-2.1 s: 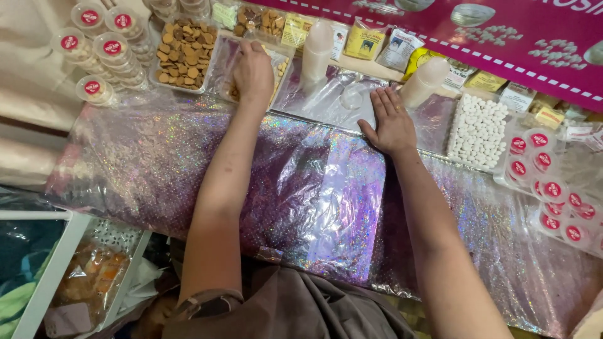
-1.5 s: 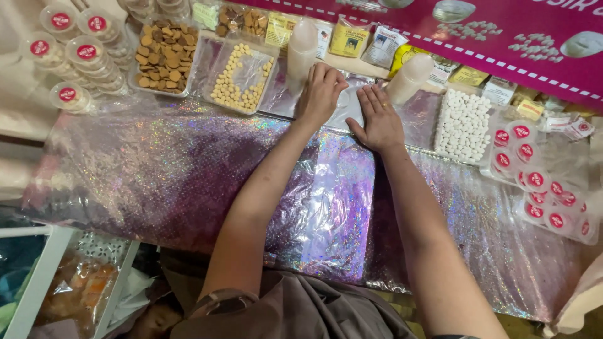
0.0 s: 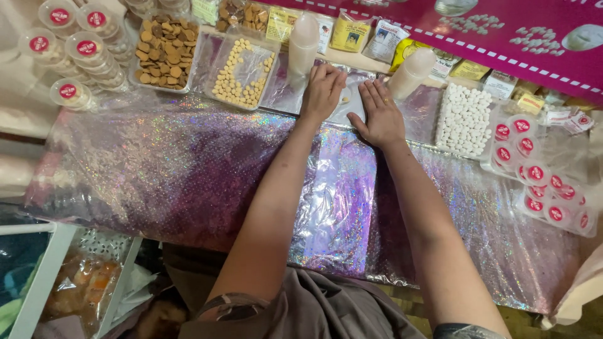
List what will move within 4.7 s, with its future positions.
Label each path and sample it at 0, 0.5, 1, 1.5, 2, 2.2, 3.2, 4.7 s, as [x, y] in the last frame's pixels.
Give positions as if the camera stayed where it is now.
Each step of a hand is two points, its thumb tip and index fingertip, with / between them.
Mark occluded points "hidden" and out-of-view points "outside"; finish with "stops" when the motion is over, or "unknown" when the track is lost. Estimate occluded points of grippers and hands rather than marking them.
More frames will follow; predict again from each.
left hand: [345, 74]/[342, 86] [347, 76]/[341, 88] [348, 79]/[342, 94] [342, 90]/[339, 91] [264, 45]/[269, 40] [263, 51]/[269, 43] [272, 58]/[271, 61] [312, 63]/[307, 60]
right hand: [348, 115]/[361, 84] [335, 107]/[362, 80] [338, 105]/[359, 79] [335, 102]/[357, 79] [337, 99]/[358, 76] stops

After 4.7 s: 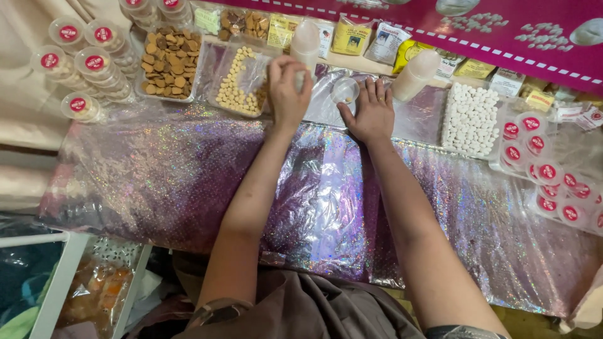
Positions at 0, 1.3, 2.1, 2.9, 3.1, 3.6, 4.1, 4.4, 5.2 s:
left hand: [311, 71]/[306, 68] [344, 85]/[338, 92] [348, 88]/[338, 96] [349, 92]/[343, 96] [349, 92]/[342, 97] [350, 91]/[344, 97] [349, 90]/[345, 93] [349, 91]/[347, 90] [343, 86]/[341, 76]

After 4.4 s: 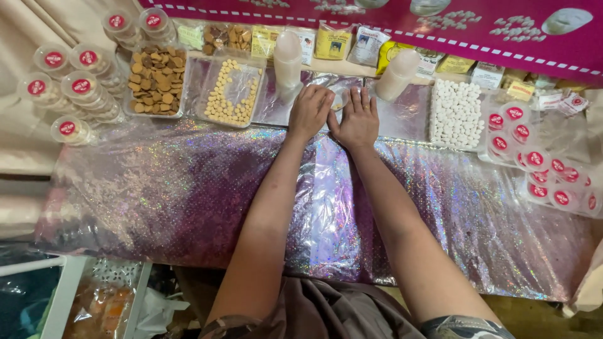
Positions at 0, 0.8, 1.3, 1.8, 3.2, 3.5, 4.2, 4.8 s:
left hand: [333, 95]/[332, 95] [327, 91]/[325, 82] [274, 98]/[275, 92] [251, 85]/[257, 79] [324, 99]/[321, 96] [336, 101]/[331, 99] [334, 94]/[328, 95] [341, 112]/[334, 97]

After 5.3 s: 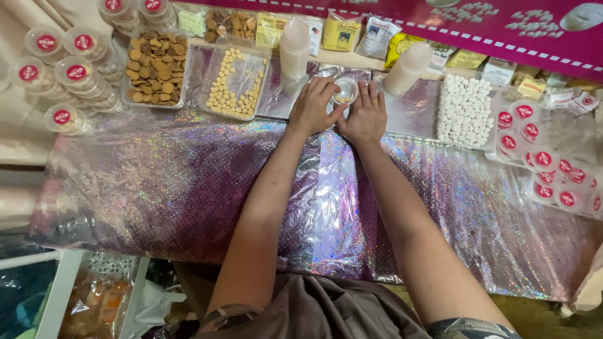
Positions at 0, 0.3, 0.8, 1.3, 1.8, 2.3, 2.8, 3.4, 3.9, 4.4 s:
left hand: [345, 106]/[338, 91] [338, 93]/[338, 80] [337, 92]/[335, 78] [318, 94]/[318, 84] [249, 79]/[257, 79] [249, 54]/[245, 54] [344, 84]/[339, 80] [343, 94]/[339, 92] stops

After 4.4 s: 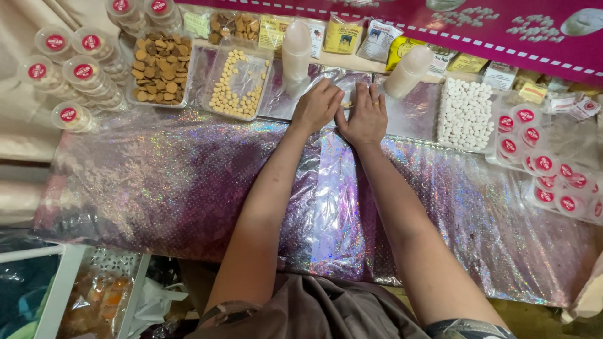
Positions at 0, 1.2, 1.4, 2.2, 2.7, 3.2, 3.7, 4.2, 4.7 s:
left hand: [344, 95]/[339, 96] [344, 95]/[343, 89] [333, 85]/[328, 70] [232, 104]/[232, 98] [242, 97]/[248, 92] [239, 97]/[251, 90] [245, 88]/[243, 95] [304, 83]/[298, 81] [352, 98]/[346, 97]

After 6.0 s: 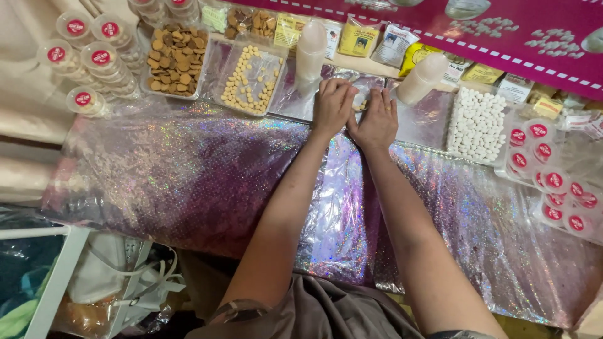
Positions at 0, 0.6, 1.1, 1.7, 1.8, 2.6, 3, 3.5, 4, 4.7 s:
left hand: [355, 89]/[354, 93] [353, 92]/[352, 94] [275, 51]/[277, 44] [281, 59]/[282, 60] [281, 59]/[281, 58] [274, 61]/[279, 61] [276, 36]/[271, 32] [359, 96]/[358, 91] [364, 96]/[361, 94] [364, 93]/[357, 97]

